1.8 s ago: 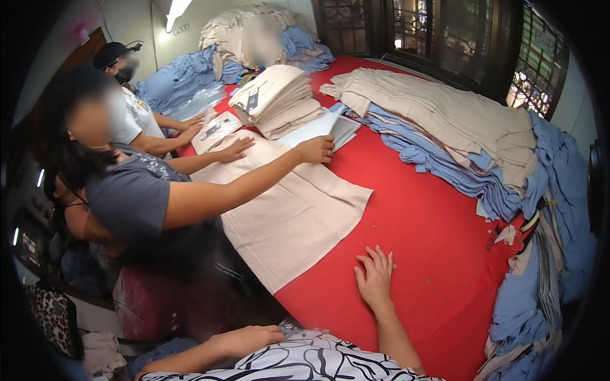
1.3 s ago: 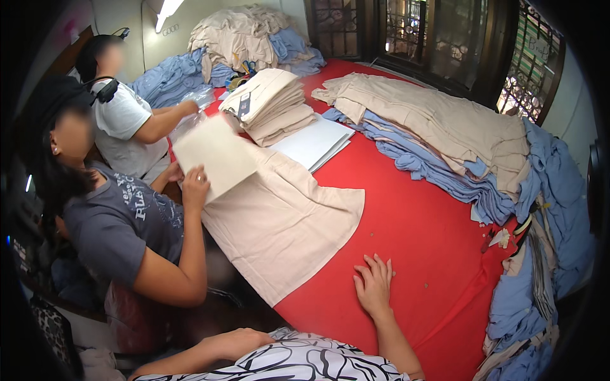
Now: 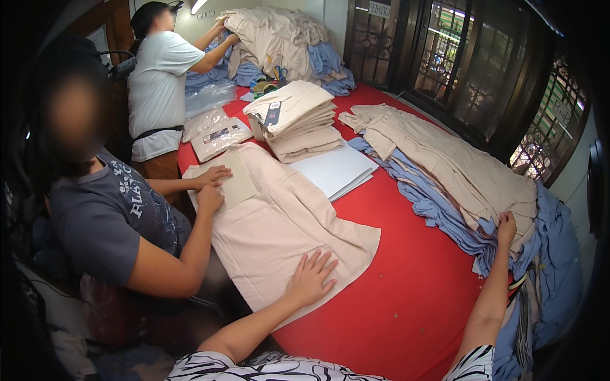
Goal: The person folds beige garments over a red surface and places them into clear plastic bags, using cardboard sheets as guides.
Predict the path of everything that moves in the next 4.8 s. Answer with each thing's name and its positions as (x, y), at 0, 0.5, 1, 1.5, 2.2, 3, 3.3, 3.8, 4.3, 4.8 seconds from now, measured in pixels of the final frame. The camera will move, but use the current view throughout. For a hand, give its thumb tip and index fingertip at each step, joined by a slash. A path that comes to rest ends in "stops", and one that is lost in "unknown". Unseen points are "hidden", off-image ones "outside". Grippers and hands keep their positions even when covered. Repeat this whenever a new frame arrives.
beige long-sleeved shirt with hang tag: (453, 167) (469, 182) (382, 273) (366, 278) (338, 312) (434, 303) (419, 297) (391, 341) (385, 327) (401, 316)
left hand: (335, 281)/(336, 260) (332, 275)/(332, 258) (334, 280)/(332, 256) (325, 260)/(328, 244) (384, 270)/(387, 260) (367, 249)/(374, 227) (339, 331)/(333, 322) (309, 316)/(317, 300) (255, 338)/(254, 324) (373, 291)/(379, 276)
right hand: (503, 215)/(504, 215) (478, 252)/(477, 252) (396, 303)/(406, 291) (409, 292)/(407, 292) (453, 314)/(455, 305) (453, 356)/(460, 354) (409, 363)/(418, 364) outside outside/(438, 380) (448, 286)/(458, 275)

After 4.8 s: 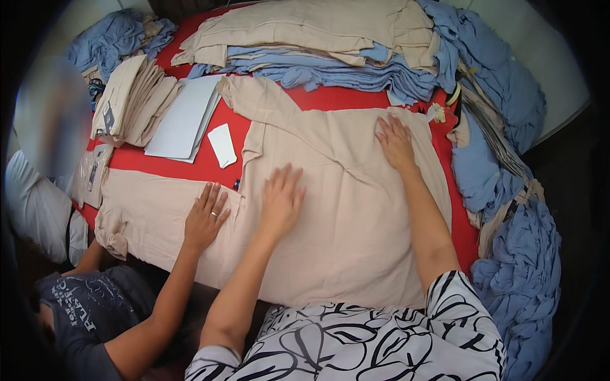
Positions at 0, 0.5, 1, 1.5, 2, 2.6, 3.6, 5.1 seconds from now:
beige long-sleeved shirt with hang tag: (334, 205) (326, 193) (328, 191) (328, 186) (332, 191) (342, 206) (341, 194) (338, 152)
cardboard folding sheet: (496, 141) (496, 141) (496, 141) (496, 141) (496, 141) (496, 141) (496, 141) (298, 211)
left hand: (300, 190)/(295, 172) (246, 131)/(244, 119) (299, 143)/(297, 126) (302, 142)/(298, 125) (263, 157)/(256, 145) (235, 274)/(231, 263) (237, 254)/(239, 238) (224, 235)/(219, 221)
right hand: (380, 134)/(383, 119) (419, 134)/(422, 126) (420, 131)/(425, 129) (421, 118)/(423, 115) (421, 162)/(427, 148) (452, 274)/(458, 273) (492, 123)/(500, 123) (343, 180)/(334, 171)

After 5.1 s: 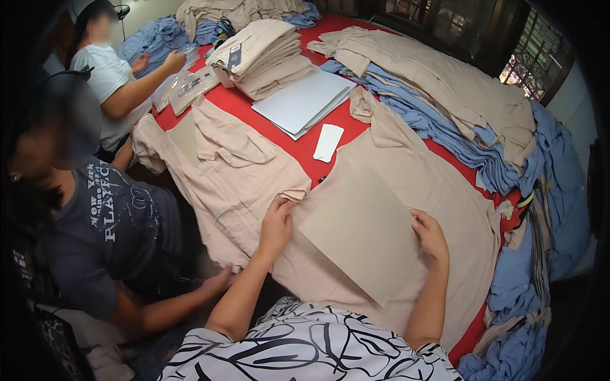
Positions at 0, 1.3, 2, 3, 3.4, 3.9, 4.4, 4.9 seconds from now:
beige long-sleeved shirt with hang tag: (419, 200) (394, 231) (393, 241) (390, 255) (393, 258) (389, 271) (379, 266) (375, 264)
cardboard folding sheet: (362, 231) (355, 205) (370, 257) stops
left hand: (290, 216)/(293, 202) (340, 224)/(337, 206) (355, 229)/(346, 200) (333, 232)/(327, 194) (335, 219)/(357, 203) (340, 224)/(359, 198) (333, 222)/(352, 197) (333, 221)/(350, 197)
right hand: (413, 225)/(408, 214) (402, 191)/(394, 180) (388, 184)/(381, 177) (352, 205)/(351, 192) (464, 221)/(464, 202) (476, 290)/(483, 280) (486, 282)/(492, 278) (486, 275)/(494, 270)

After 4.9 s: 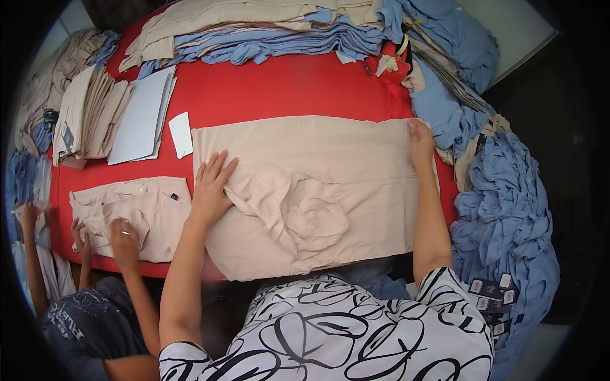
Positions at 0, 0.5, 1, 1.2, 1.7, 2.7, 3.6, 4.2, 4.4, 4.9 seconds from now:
beige long-sleeved shirt with hang tag: (310, 195) (311, 188) (315, 192) (315, 193) (308, 195) (314, 165) (321, 159) (316, 160) (309, 164) (303, 157)
left hand: (240, 192)/(236, 160) (237, 194)/(234, 185) (246, 196)/(235, 177) (244, 197)/(234, 176) (246, 195)/(234, 174) (225, 181)/(217, 169) (215, 173)/(209, 175) (211, 171)/(207, 175) (209, 174)/(203, 177) (220, 165)/(211, 165)
right hand: (418, 129)/(422, 120) (314, 243)/(307, 217) (383, 196)/(384, 184) (341, 197)/(339, 185) (374, 133)/(372, 131) (363, 208)/(371, 190) (406, 145)/(407, 132) (421, 127)/(423, 126) (419, 134)/(419, 134) (269, 58)/(278, 51)

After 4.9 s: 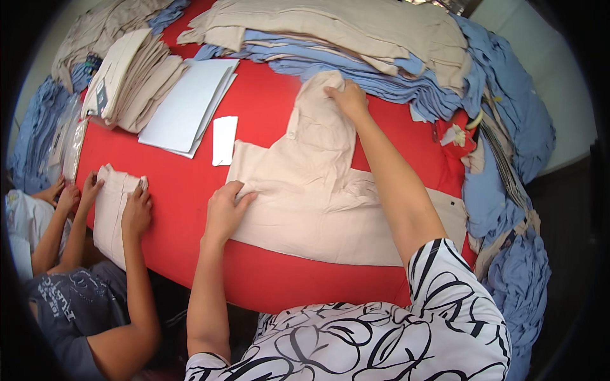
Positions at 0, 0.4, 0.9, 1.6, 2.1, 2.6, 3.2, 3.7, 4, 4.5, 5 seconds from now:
beige long-sleeved shirt with hang tag: (338, 210) (339, 217) (344, 217) (352, 215) (372, 223) (336, 216) (339, 233) (274, 207) (306, 222) (346, 230) (349, 237)
left hand: (251, 195)/(241, 190) (241, 191)/(237, 191) (243, 183)/(239, 177) (321, 222)/(324, 197) (339, 238)/(344, 210) (337, 230)/(345, 216) (378, 239)/(372, 219) (233, 200)/(221, 191) (276, 230)/(261, 226) (292, 249)/(282, 232) (295, 250)/(288, 244)
right hand: (330, 87)/(341, 81) (328, 225)/(306, 232) (380, 229)/(368, 223) (445, 234)/(457, 227) (453, 228)/(461, 219) (406, 228)/(416, 223) (385, 241)/(385, 224) (364, 223)/(359, 203) (327, 198)/(337, 171) (301, 229)/(305, 197) (379, 262)/(381, 251)

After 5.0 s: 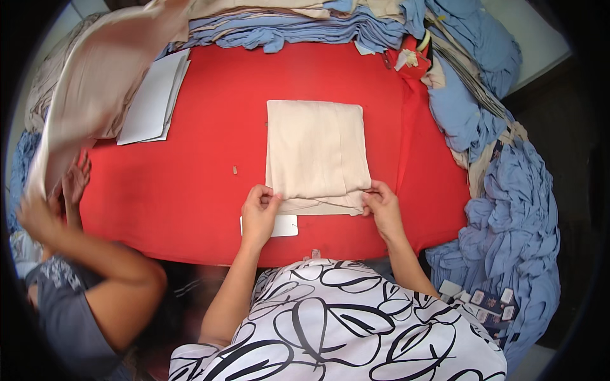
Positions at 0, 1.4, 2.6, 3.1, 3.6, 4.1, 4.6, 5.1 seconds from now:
beige long-sleeved shirt with hang tag: (317, 157) (315, 158) (296, 162) (289, 160) (296, 159) stops
left hand: (278, 196)/(271, 192) (274, 201)/(260, 203) (253, 113)/(245, 105) (288, 170)/(285, 152) outside/(525, 335) (279, 275)/(276, 260) (259, 182)/(257, 166) (298, 185)/(307, 163)
right hand: (366, 193)/(366, 182) (354, 205)/(370, 199) (327, 134)/(330, 119) (309, 164)/(310, 155) (360, 163)/(361, 155) (332, 101)/(340, 87) (433, 177)/(430, 170) (399, 340)/(398, 344)

